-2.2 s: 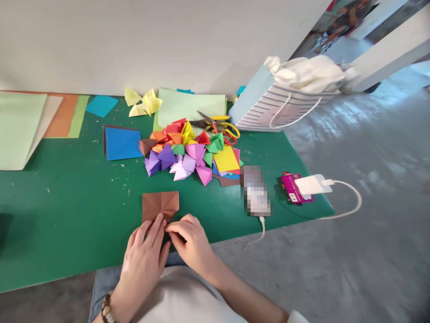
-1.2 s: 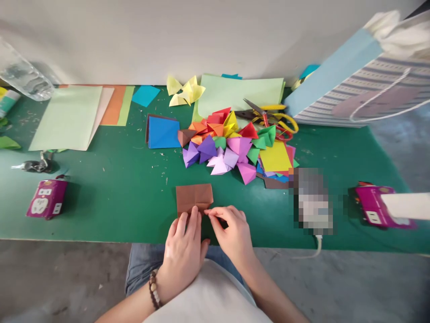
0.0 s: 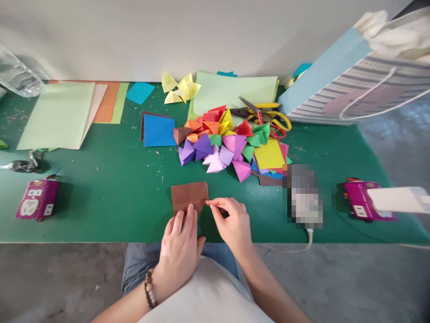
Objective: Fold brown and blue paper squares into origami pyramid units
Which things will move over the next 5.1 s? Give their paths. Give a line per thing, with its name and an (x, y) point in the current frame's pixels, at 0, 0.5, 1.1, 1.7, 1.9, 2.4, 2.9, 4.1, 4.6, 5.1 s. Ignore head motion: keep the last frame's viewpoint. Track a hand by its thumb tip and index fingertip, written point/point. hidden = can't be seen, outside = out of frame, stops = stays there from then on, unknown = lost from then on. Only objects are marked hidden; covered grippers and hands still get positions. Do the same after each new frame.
left hand: (198, 234)/(197, 212) (196, 232)/(196, 211) (195, 230)/(197, 210) (188, 226)/(195, 203) (186, 219)/(198, 208) (177, 210)/(188, 203) (185, 224)/(192, 209) (183, 228)/(190, 220) (183, 226)/(191, 220) (185, 231)/(196, 220)
right hand: (213, 203)/(210, 205) (215, 200)/(211, 201) (210, 200)/(207, 203) (195, 219)/(193, 222) (219, 203)/(207, 196) (215, 205)/(205, 204) (211, 218)/(205, 218) (199, 208)/(203, 208) (200, 209)/(204, 209) (201, 208)/(205, 214)

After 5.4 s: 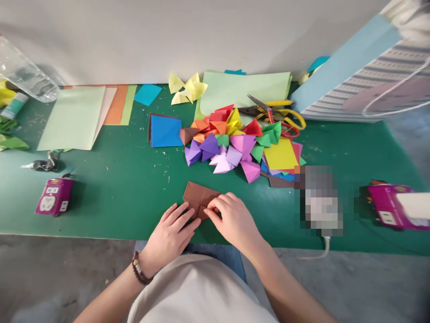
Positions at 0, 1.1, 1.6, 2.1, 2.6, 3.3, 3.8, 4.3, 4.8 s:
left hand: (191, 231)/(202, 221) (200, 240)/(203, 221) (200, 236)/(204, 219) (199, 232)/(204, 213) (199, 234)/(202, 214) (199, 237)/(203, 220) (199, 234)/(203, 221) (198, 233)/(202, 216) (210, 249)/(206, 222)
right hand: (206, 208)/(211, 214) (206, 208)/(209, 209) (206, 207)/(208, 208) (205, 219)/(207, 225) (213, 213)/(209, 205) (205, 206)/(209, 209) (213, 213)/(213, 217) (201, 227)/(202, 234) (217, 221)/(216, 221)

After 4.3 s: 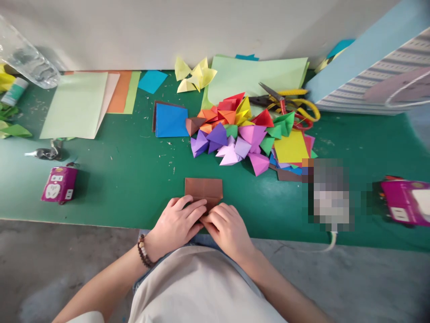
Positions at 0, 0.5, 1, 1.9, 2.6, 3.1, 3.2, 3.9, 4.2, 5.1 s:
left hand: (202, 223)/(206, 207) (214, 239)/(210, 213) (211, 235)/(210, 213) (200, 227)/(204, 212) (198, 221)/(205, 207) (197, 224)/(205, 203) (194, 223)/(203, 202) (195, 223)/(206, 211) (197, 220)/(200, 206) (201, 233)/(202, 213)
right hand: (205, 218)/(206, 225) (222, 212)/(221, 212) (219, 200)/(222, 204) (230, 205)/(227, 201) (220, 199)/(221, 208) (210, 208)/(212, 219) (206, 210)/(208, 220) (231, 202)/(220, 193) (225, 208)/(215, 207) (208, 203)/(215, 205)

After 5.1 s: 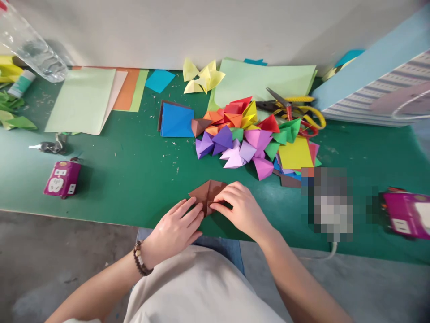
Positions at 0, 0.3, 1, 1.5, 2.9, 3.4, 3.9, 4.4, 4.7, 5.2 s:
left hand: (202, 234)/(204, 214) (203, 235)/(208, 213) (202, 233)/(208, 213) (205, 233)/(210, 212) (197, 219)/(209, 202) (197, 220)/(209, 203) (200, 224)/(210, 212) stops
right hand: (211, 205)/(217, 206) (210, 203)/(217, 206) (209, 201)/(216, 202) (215, 201)/(215, 202) (208, 213)/(210, 220) (205, 218)/(206, 224) (216, 218)/(212, 216) (224, 212)/(220, 214) (235, 205)/(232, 207) (221, 205)/(220, 211)

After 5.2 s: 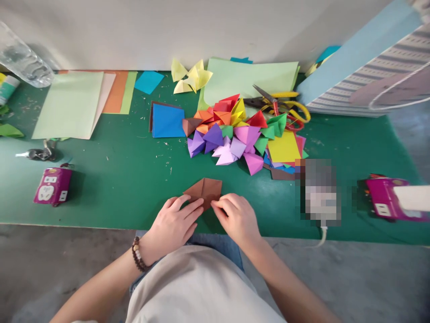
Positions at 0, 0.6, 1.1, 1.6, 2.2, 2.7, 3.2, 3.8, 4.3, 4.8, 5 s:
left hand: (196, 223)/(205, 209) (194, 222)/(205, 204) (194, 226)/(197, 210) (195, 232)/(198, 217) (199, 235)/(204, 213) (199, 235)/(203, 214) (198, 235)/(203, 216) (199, 237)/(203, 215) (200, 238)/(203, 215) (199, 233)/(205, 211) (197, 230)/(206, 205)
right hand: (215, 203)/(215, 209) (214, 207)/(209, 204) (224, 206)/(215, 207) (216, 210)/(215, 211) (211, 203)/(216, 207) (211, 202)/(215, 207) (211, 202)/(215, 207) (212, 201)/(215, 207) (220, 207)/(218, 210) (212, 209)/(212, 214) (207, 212)/(206, 216)

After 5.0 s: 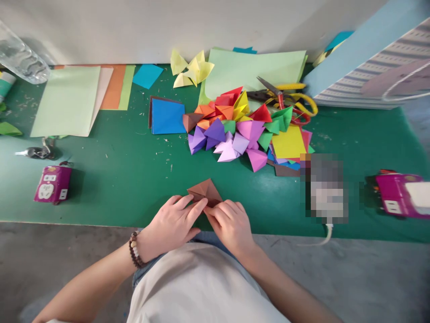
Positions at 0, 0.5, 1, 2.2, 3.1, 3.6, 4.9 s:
brown paper square: (205, 195) (206, 196) (202, 198) (203, 198) (220, 192) (217, 189) (216, 190)
left hand: (199, 228)/(207, 203) (200, 230)/(207, 205) (212, 241)/(209, 215) (209, 238)/(210, 215) (215, 202)/(221, 187) stops
right hand: (209, 210)/(208, 214) (213, 217)/(209, 214) (221, 212)/(217, 211) (225, 203)/(222, 195) (257, 200)/(253, 197) (387, 207)/(388, 193) (356, 202)/(336, 190)

